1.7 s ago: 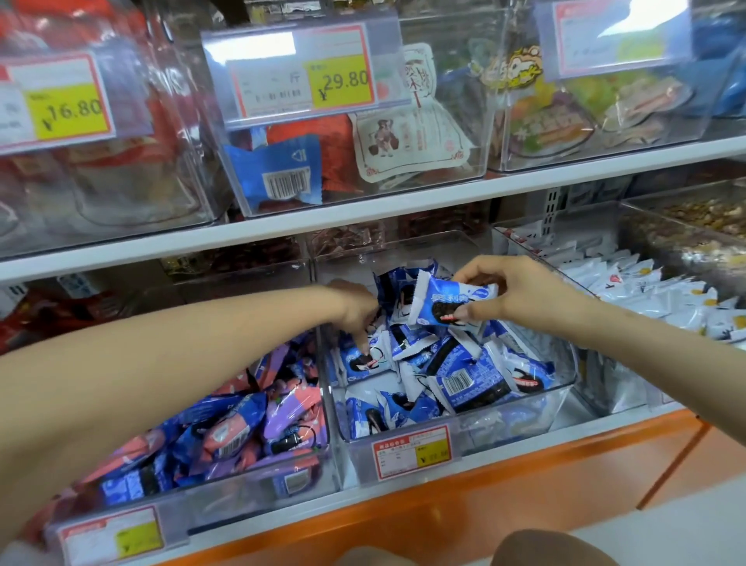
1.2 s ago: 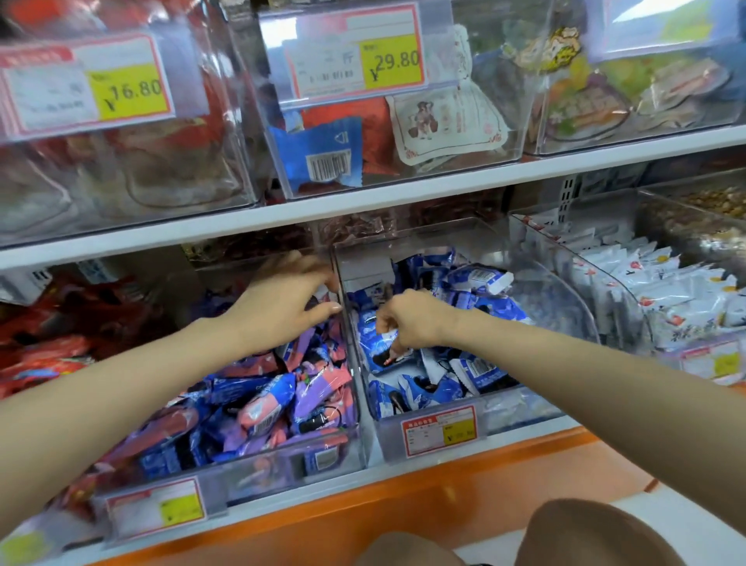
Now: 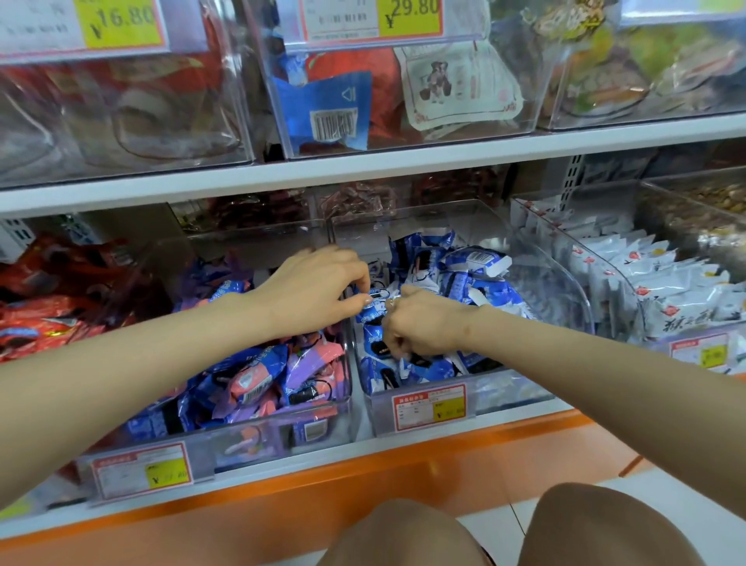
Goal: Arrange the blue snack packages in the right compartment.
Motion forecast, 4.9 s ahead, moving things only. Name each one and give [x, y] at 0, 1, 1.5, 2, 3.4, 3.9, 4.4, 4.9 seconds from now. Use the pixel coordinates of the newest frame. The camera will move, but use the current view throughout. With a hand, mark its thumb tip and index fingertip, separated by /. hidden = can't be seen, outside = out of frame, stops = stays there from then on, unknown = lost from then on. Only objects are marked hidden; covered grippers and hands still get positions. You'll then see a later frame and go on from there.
blue snack packet: [379, 376] [383, 374] [385, 344] [390, 359] [395, 355] stops
blue snack packet: hidden [528, 276] [538, 275] [537, 279] [527, 268] [434, 300] [412, 304] [398, 370]
left hand: [375, 294]/[372, 285] [406, 381]/[389, 358] [391, 342]/[401, 312] [401, 356]/[385, 332] [399, 340]/[378, 320] [420, 299]/[420, 275] [402, 309]/[405, 291] [396, 371]/[389, 347]
right hand: [401, 340]/[395, 352] [540, 256]/[556, 255] [546, 253]/[562, 252] [543, 255]/[557, 253] [535, 245]/[525, 236] [461, 291]/[465, 266] [488, 333]/[460, 319] [491, 336]/[464, 323]

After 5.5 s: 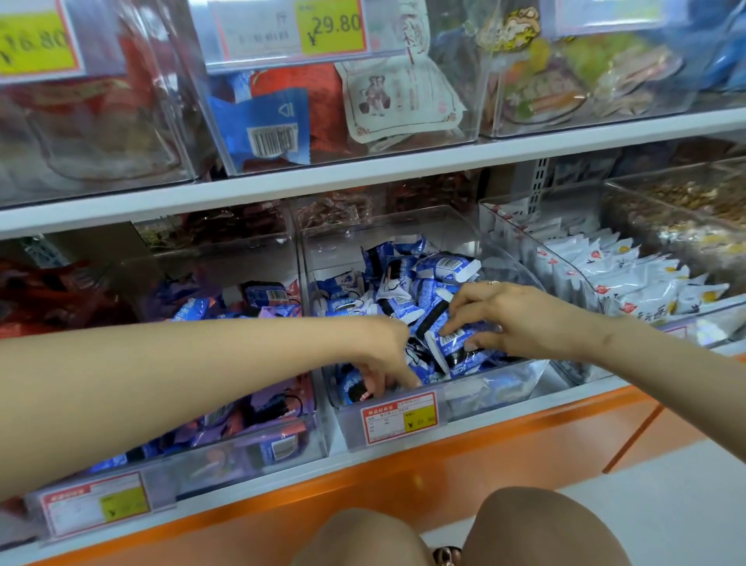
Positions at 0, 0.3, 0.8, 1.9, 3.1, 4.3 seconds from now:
blue snack packet: [356, 384] [359, 368] stops
blue snack packet: [416, 369] [403, 374] [413, 333] [414, 266] [353, 385] [365, 385]
left hand: [421, 381]/[390, 384] [385, 390]/[370, 373] [404, 340]/[396, 325] [370, 289]/[364, 260] [314, 316]/[316, 305] [358, 278]/[361, 275]
right hand: [459, 344]/[434, 331] [461, 342]/[435, 330] [445, 313]/[434, 300] [408, 284]/[420, 266] [359, 394]/[352, 364] [415, 268]/[432, 270]

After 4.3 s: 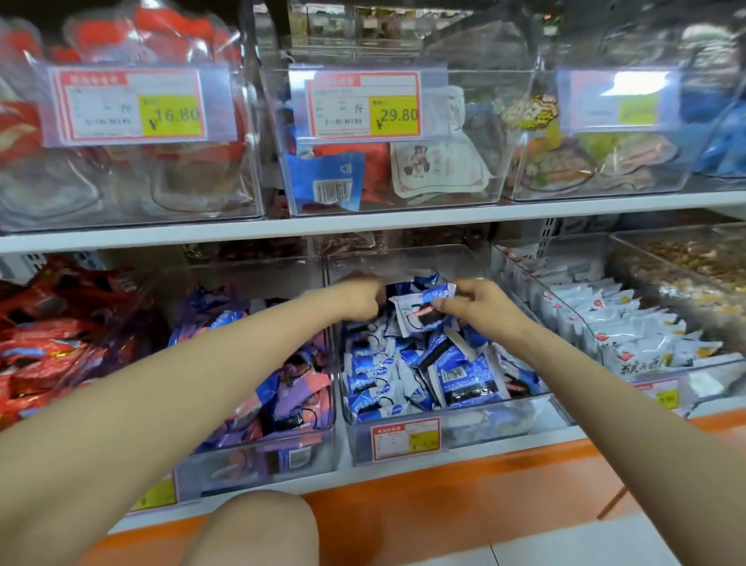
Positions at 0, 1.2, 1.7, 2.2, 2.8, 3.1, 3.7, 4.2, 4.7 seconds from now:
blue snack packet: [422, 309] [365, 297] [357, 296] [358, 303] [358, 303] [358, 303] hidden hidden hidden
blue snack packet: hidden hidden [397, 270] [391, 264] [396, 289] [378, 279] [374, 291] [360, 303] hidden
blue snack packet: hidden hidden hidden hidden [406, 321] [406, 321] [406, 317] [414, 273] [361, 307]
left hand: [377, 304]/[379, 301] [362, 288]/[367, 280] [346, 263]/[356, 262] [376, 262]/[372, 263] [400, 285]/[402, 278] [380, 282]/[376, 240] [366, 293]/[369, 272] [351, 289]/[349, 286] [332, 282]/[328, 269]
right hand: [431, 301]/[447, 304] [466, 308]/[456, 306] [413, 268]/[403, 260] [410, 269]/[404, 265] [438, 294]/[420, 256] [431, 283]/[420, 267] [396, 325]/[402, 293] [423, 253]/[431, 258] [359, 314]/[352, 289]

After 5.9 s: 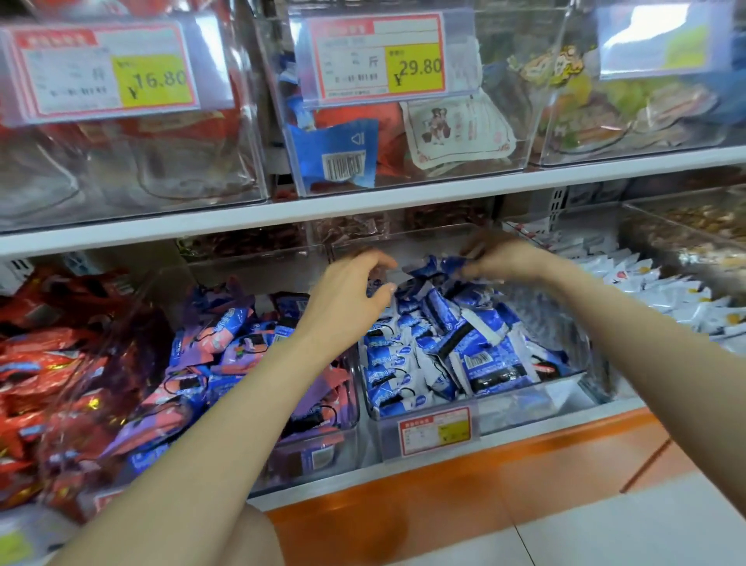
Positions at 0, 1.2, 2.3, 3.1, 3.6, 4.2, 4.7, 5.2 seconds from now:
blue snack packet: [449, 270] [377, 314] hidden hidden hidden hidden hidden hidden
blue snack packet: hidden hidden [444, 287] [390, 320] [391, 327] [388, 332] stops
blue snack packet: hidden hidden hidden hidden [493, 315] [490, 314] [494, 304] [474, 278]
left hand: [392, 278]/[395, 258] [321, 271]/[325, 268] [418, 269]/[418, 284] [389, 314]/[389, 297] [394, 332]/[388, 303] [381, 338]/[374, 312] [384, 332]/[379, 308] [473, 269]/[457, 252]
right hand: [451, 276]/[457, 263] [380, 309]/[375, 288] [448, 288]/[428, 272] [486, 278]/[467, 276] [473, 311]/[482, 305] [474, 307]/[481, 304] [490, 284]/[493, 289] [482, 251]/[477, 250]

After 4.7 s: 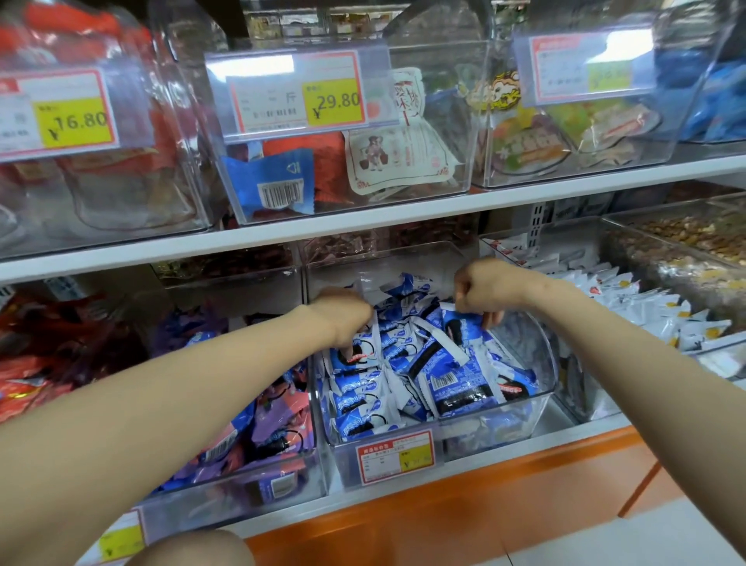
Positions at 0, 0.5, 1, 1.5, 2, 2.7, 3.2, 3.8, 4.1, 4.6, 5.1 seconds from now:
blue snack packet: [464, 323] [439, 297] [383, 331] [357, 368] [354, 369] [354, 369] hidden hidden hidden hidden hidden
blue snack packet: [432, 351] [432, 351] [438, 349] [441, 334] [431, 311] [386, 322] [365, 380] [364, 395] [362, 386] [364, 385] [368, 392]
left hand: [355, 353]/[352, 328] [435, 289]/[422, 272] [383, 335]/[382, 307] [351, 363]/[336, 348] [370, 329]/[357, 322] [380, 334]/[371, 311] [349, 387]/[337, 360] [350, 399]/[342, 375] [351, 388]/[342, 357] [370, 394]/[364, 348] [396, 406]/[361, 361]
right hand: [460, 303]/[463, 308] [446, 271]/[441, 270] [423, 356]/[444, 346] [429, 324]/[442, 314] [440, 311]/[437, 294] [462, 285]/[440, 279] [437, 329]/[423, 303] stops

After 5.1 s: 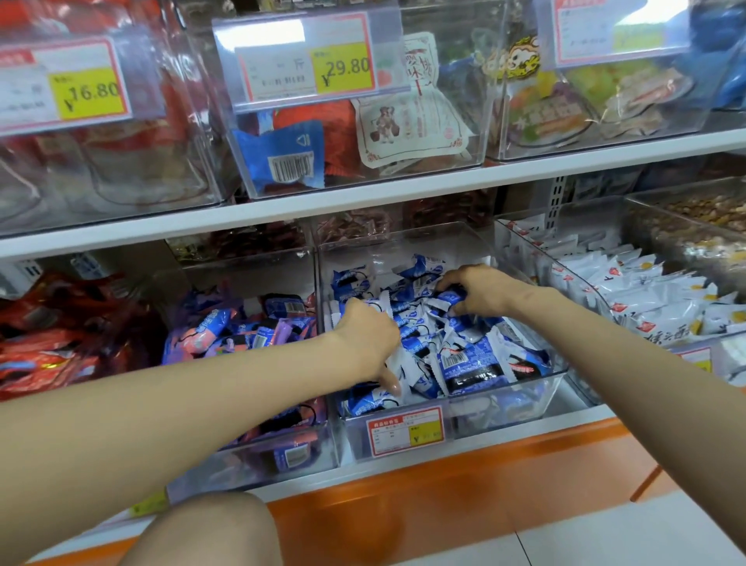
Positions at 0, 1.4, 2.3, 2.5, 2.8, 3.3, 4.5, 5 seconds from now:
blue snack packet: [446, 301] [411, 284] [353, 390] [348, 392] [348, 392] [348, 392] [348, 392] hidden
blue snack packet: [471, 364] [471, 364] [471, 364] [471, 364] [465, 359] [420, 316] [397, 385] [375, 388]
left hand: [406, 384]/[373, 340] [398, 289]/[389, 278] [333, 263]/[331, 269] [338, 272]/[340, 275] [384, 289]/[383, 293] [405, 321]/[403, 304] [368, 366]/[366, 352] [381, 368]/[376, 345]
right hand: [446, 310]/[435, 283] [421, 286]/[415, 267] [380, 382]/[378, 359] [410, 364]/[412, 338] [463, 378]/[446, 344] [451, 314]/[444, 282] [411, 394]/[401, 371] [387, 397]/[393, 367]

